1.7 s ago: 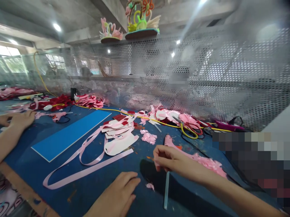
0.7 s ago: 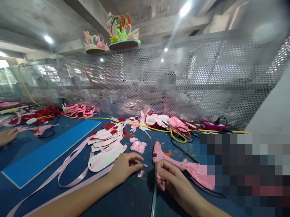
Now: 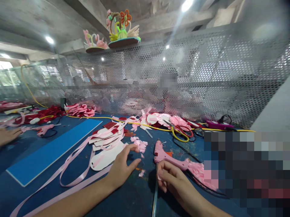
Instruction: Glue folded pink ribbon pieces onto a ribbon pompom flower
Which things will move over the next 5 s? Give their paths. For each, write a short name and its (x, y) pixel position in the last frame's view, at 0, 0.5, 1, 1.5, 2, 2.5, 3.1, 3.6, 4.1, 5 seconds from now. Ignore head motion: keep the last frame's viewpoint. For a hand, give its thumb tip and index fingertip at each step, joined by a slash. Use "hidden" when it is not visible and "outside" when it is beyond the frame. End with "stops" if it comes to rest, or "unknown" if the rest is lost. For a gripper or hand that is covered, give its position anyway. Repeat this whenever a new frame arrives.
pink hot glue gun: (164, 157) (164, 157) (164, 157) (164, 157) (164, 157) (160, 154) (161, 171) (155, 190) (154, 190) (164, 159)
small pink ribbon piece: (159, 177) (159, 176) (158, 177) (154, 182) (154, 187) (143, 172) (129, 155) (132, 160) stops
left hand: (138, 158)/(138, 147) (140, 163)/(131, 136) (139, 157)/(142, 157) (154, 185)/(152, 177) (156, 189)/(149, 168) (144, 172)/(138, 158) (129, 154)/(122, 144) (131, 158)/(126, 145) stops
right hand: (157, 168)/(160, 177) (157, 168)/(160, 177) (157, 170)/(159, 177) (155, 182)/(158, 185) (154, 187)/(154, 189) (163, 166)/(157, 156) (169, 173)/(160, 161) (160, 181)/(158, 188) (161, 183)/(159, 191) (173, 165)/(163, 154)

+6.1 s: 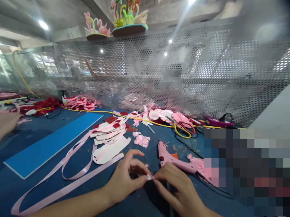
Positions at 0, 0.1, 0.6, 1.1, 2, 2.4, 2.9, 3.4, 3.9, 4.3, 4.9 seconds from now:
small pink ribbon piece: (150, 177) (150, 178) (150, 184) (150, 188) hidden hidden hidden hidden hidden hidden (144, 175)
small pink ribbon piece: hidden hidden hidden hidden hidden hidden hidden hidden hidden (126, 134) (120, 129)
left hand: (149, 178)/(143, 157) (149, 177)/(144, 157) (147, 184)/(149, 166) (145, 190)/(155, 185) (140, 155)/(143, 156) (140, 154)/(145, 154) (186, 208)/(176, 196) (176, 194)/(171, 196) (158, 173)/(165, 175) (149, 174)/(153, 176) (126, 138)/(122, 134)
right hand: (156, 178)/(153, 182) (156, 179)/(153, 183) (155, 184)/(154, 189) (156, 186)/(156, 194) (160, 177)/(171, 188) (163, 176)/(170, 187) (189, 176)/(189, 182) (190, 176)/(189, 181) (190, 168)/(190, 172) (129, 139)/(128, 137) (121, 130)/(121, 130)

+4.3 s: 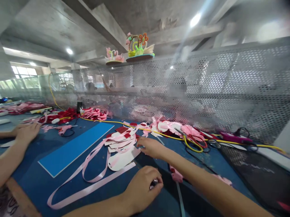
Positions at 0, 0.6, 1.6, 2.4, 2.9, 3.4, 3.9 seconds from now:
pink hot glue gun: (176, 174) (176, 174) (176, 174) (176, 174) (176, 174) (176, 170) (177, 191)
small pink ribbon piece: (137, 145) (132, 139) (143, 154) (153, 173) (142, 159) (146, 163) (146, 163)
left hand: (161, 184)/(165, 186) (138, 147)/(134, 144) (145, 154)/(142, 150) (155, 164)/(146, 157) (145, 154)/(138, 149) (148, 161)/(149, 161) (146, 161)/(144, 156)
right hand: (140, 149)/(139, 147) (133, 140)/(133, 140) (195, 182)/(179, 169) (165, 188)/(150, 176) (163, 188)/(155, 188) (191, 181)/(179, 167) (183, 188)/(173, 182)

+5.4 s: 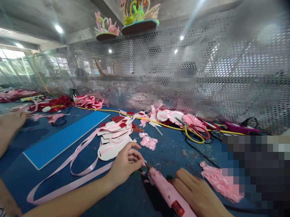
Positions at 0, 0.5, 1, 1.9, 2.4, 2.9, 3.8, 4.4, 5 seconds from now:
pink hot glue gun: (169, 192) (167, 191) (174, 184) (174, 162) stops
small pink ribbon piece: (144, 163) (144, 163) (140, 156) (155, 183) (155, 182) (157, 183) (156, 187) (158, 188) (159, 189)
left hand: (143, 161)/(140, 150) (144, 161)/(141, 150) (140, 153)/(135, 144) (154, 184)/(148, 163) (152, 183)/(151, 166) (157, 184)/(153, 168) (153, 186)/(155, 170) (150, 189)/(162, 196) (154, 192)/(164, 174)
right hand: (175, 186)/(176, 197) (176, 184)/(176, 196) (183, 177)/(177, 181) (162, 183)/(157, 186) (163, 183)/(159, 186) (163, 184)/(159, 188) (165, 188)/(161, 193) (165, 191)/(168, 207) (168, 185)/(166, 193)

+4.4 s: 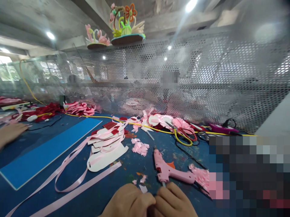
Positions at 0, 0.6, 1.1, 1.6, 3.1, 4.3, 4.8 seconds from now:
small pink ribbon piece: (148, 196) (149, 197) (136, 189) stops
small pink ribbon piece: hidden hidden hidden hidden (138, 143) (127, 143) (122, 144)
left hand: (139, 198)/(151, 204) (144, 200)/(153, 180) (136, 165)/(139, 167) (141, 171)/(152, 185) (126, 147)/(123, 147) (128, 147)/(126, 143) (124, 145)/(119, 143)
right hand: (153, 199)/(157, 215) (156, 192)/(155, 201) (156, 166)/(160, 174) (131, 142)/(130, 139) (138, 146)/(138, 143) (126, 144)/(131, 146) (120, 142)/(124, 144)

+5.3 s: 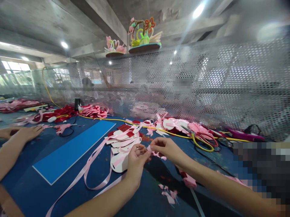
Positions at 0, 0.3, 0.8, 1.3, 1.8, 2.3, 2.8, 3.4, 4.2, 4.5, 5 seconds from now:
pink hot glue gun: (188, 179) (188, 179) (189, 172) (197, 190) (195, 198) (194, 199) (191, 186) (195, 173) stops
small pink ribbon piece: (149, 148) (151, 148) (156, 160) (157, 162) (162, 167) (162, 169) (160, 166) (183, 197) (183, 201) (183, 201) (186, 198)
left hand: (152, 149)/(143, 147) (153, 151)/(145, 148) (157, 157)/(148, 150) (157, 160)/(147, 151) (161, 166)/(152, 153) (162, 167)/(153, 153) (161, 164)/(150, 151) (187, 195)/(165, 169) (186, 200)/(168, 173) (185, 198)/(169, 175) (183, 202)/(182, 195)
right hand: (150, 148)/(151, 148) (152, 151)/(153, 148) (188, 168)/(178, 154) (200, 193)/(189, 181) (198, 198)/(192, 200) (200, 195)/(196, 202) (202, 187)/(193, 184) (193, 206)/(186, 203) (194, 204)/(186, 203) (193, 203)/(188, 206) (194, 201)/(195, 205)

